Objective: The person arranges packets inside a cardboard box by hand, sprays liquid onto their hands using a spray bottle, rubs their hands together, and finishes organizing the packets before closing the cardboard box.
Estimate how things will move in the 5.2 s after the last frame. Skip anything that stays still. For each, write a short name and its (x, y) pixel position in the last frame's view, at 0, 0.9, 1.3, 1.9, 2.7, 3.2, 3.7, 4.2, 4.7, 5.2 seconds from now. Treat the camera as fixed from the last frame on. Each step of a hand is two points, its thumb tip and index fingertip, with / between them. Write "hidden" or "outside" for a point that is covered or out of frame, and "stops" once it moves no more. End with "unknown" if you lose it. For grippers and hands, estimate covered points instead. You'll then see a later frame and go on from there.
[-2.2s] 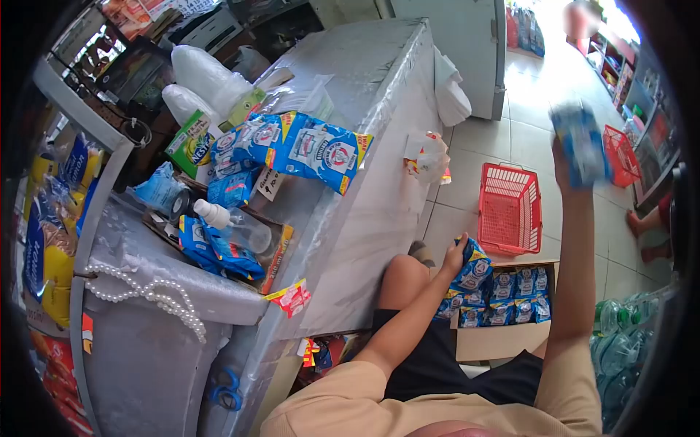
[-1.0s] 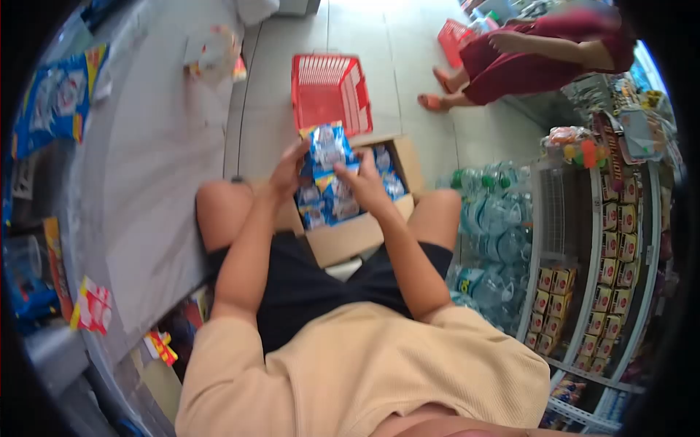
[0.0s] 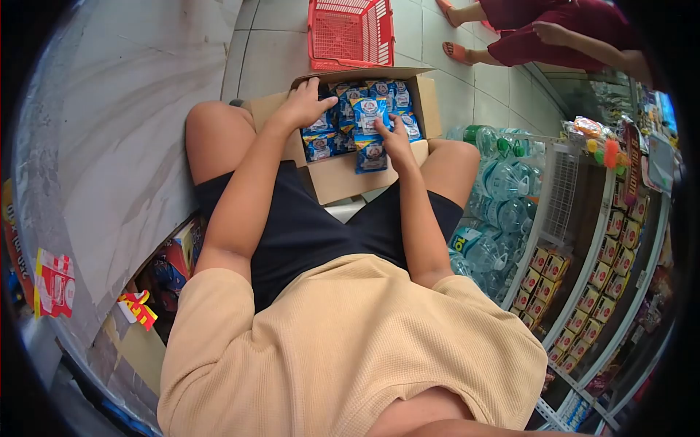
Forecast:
blue milk powder sachet strip: (371, 133) (317, 120) (320, 122) hidden hidden hidden hidden hidden hidden hidden
left hand: (327, 101)/(312, 86) (310, 91)/(311, 84) (318, 92)/(313, 82) (341, 130)/(316, 97) (354, 111)/(334, 90) (336, 112)/(334, 92) (337, 114)/(330, 92) (335, 119)/(327, 99) (335, 116)/(330, 95) (337, 113)/(330, 92)
right hand: (375, 119)/(384, 114) (310, 121)/(329, 100) (298, 121)/(302, 94) (325, 119)/(313, 97) (320, 120)/(321, 91) (342, 118)/(349, 91) (340, 113)/(343, 90) (337, 116)/(341, 95) (350, 109)/(351, 86) (363, 113)/(380, 84)

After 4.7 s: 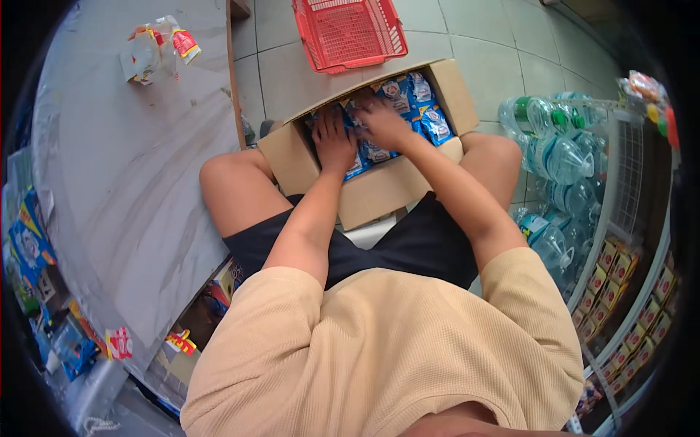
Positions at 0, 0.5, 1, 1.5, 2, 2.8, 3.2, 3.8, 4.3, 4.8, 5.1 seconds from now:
blue milk powder sachet strip: hidden hidden hidden hidden hidden hidden hidden (385, 104) (384, 145) (350, 157) (361, 164)
left hand: (349, 131)/(335, 111) (351, 127)/(334, 108) (366, 126)/(337, 107) (367, 125)/(332, 107) (337, 133)/(322, 122) unknown
right hand: (359, 123)/(353, 97) (374, 124)/(382, 87) (371, 120)/(381, 86) (371, 121)/(381, 88) (384, 130)/(395, 99) (392, 141)/(397, 118) (380, 144)/(385, 123) (407, 116)/(369, 105) (415, 118)/(361, 122) (371, 181)/(351, 139) (402, 178)/(360, 147)

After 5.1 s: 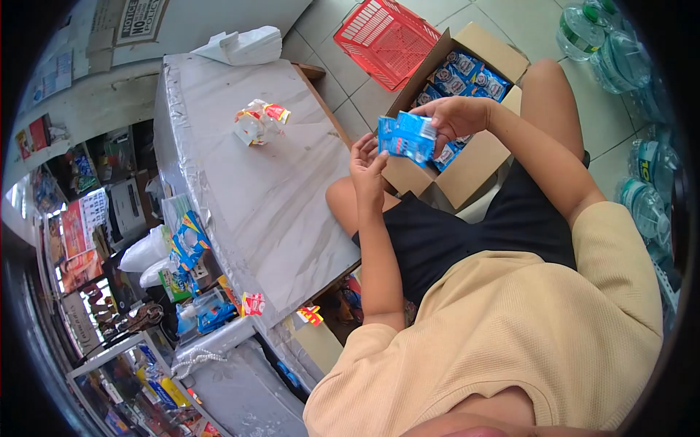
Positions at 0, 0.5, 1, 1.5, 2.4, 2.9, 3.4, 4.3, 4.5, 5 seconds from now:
blue milk powder sachet strip: (407, 138) (407, 123) (408, 142) (406, 133) (404, 129) (412, 142) (405, 143) (399, 141) (416, 136) (422, 140)
left hand: (391, 155)/(373, 135) (422, 152)/(409, 131) (413, 159)/(414, 148) (405, 139)/(411, 136) (403, 144)/(409, 136) (379, 151)/(373, 153) (420, 159)/(403, 143) (399, 155)/(392, 150) (418, 155)/(413, 148) (440, 162)/(408, 158)
right hand: (434, 132)/(402, 127) (422, 120)/(404, 103) (430, 162)/(403, 141) (408, 129)/(402, 124) (413, 125)/(403, 112) (422, 145)/(411, 132) (416, 142)/(411, 134) (424, 132)/(431, 121) (415, 127)/(422, 122) (436, 139)/(423, 116)

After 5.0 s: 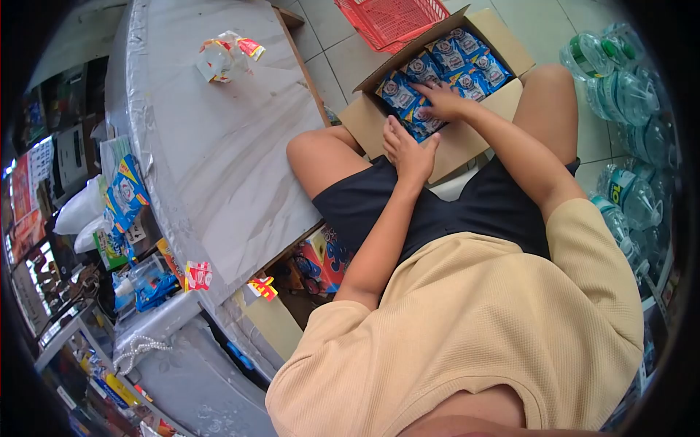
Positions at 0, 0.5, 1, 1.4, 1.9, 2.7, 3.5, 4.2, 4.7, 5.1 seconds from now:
left hand: (426, 132)/(391, 121) (451, 148)/(429, 133) (422, 334)/(427, 321) (388, 337)/(396, 318) (292, 231)/(298, 238) (379, 211)/(392, 213) (420, 144)/(430, 147) (464, 151)/(466, 158) (465, 156)/(466, 162) (467, 157)/(466, 163)
right hand: (421, 108)/(412, 82) (429, 116)/(410, 89) (430, 138)/(417, 120) (436, 331)/(425, 324) (420, 290)/(409, 297) (421, 309)/(413, 315) (426, 302)/(419, 307) (426, 295)/(421, 301) (447, 284)/(443, 290) (451, 272)/(449, 279)

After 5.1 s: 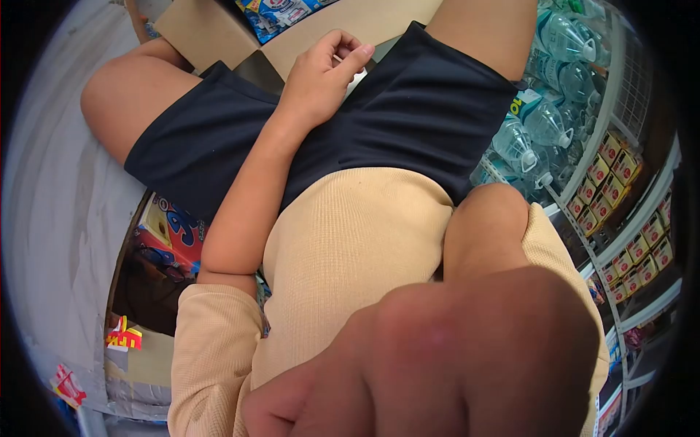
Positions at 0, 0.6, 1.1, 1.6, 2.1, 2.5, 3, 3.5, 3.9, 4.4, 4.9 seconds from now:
left hand: (366, 51)/(360, 60) (367, 52)/(360, 61) (368, 53)/(362, 59) (371, 54)/(364, 58) (365, 58)/(355, 61) (353, 72)/(354, 57) (349, 73)/(350, 60) (345, 79)/(344, 66) (356, 73)/(339, 57) unknown
right hand: (430, 325)/(422, 329) (429, 308)/(426, 315) (452, 272)/(453, 284) (435, 268)/(441, 279) (310, 315)/(346, 287) (280, 78)/(290, 73) (281, 78)/(291, 72) (279, 80)/(299, 75) (213, 127)/(205, 101) (283, 33)/(273, 3) (289, 26)/outside

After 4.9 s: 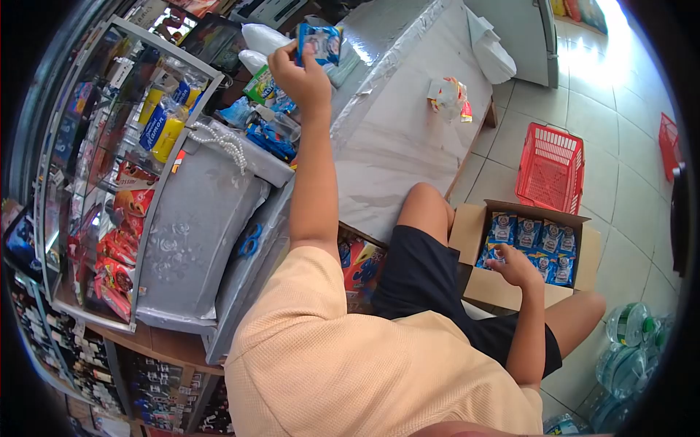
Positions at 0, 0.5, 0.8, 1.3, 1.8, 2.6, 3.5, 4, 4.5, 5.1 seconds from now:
blue milk powder sachet strip: (318, 49) (468, 137) (499, 186) (522, 221) (517, 213) (469, 207) (486, 233) (550, 243) (550, 252) (547, 249)
left hand: (312, 47)/(307, 47) (443, 101)/(440, 90) (492, 179)/(494, 168) (504, 247)/(503, 230) (505, 235)/(504, 215) (471, 175)/(468, 162) (480, 212)/(484, 220) (536, 249)/(541, 249) (533, 265)/(536, 264) (529, 258)/(530, 248)
right hand: (492, 261)/(500, 251) (499, 234)/(494, 224) (530, 225)/(507, 214) (530, 217)/(535, 206) (519, 223)/(532, 208) (473, 247)/(476, 240) (477, 249)/(488, 251) (516, 225)/(517, 239) (509, 225)/(512, 239) (508, 226)/(516, 240)

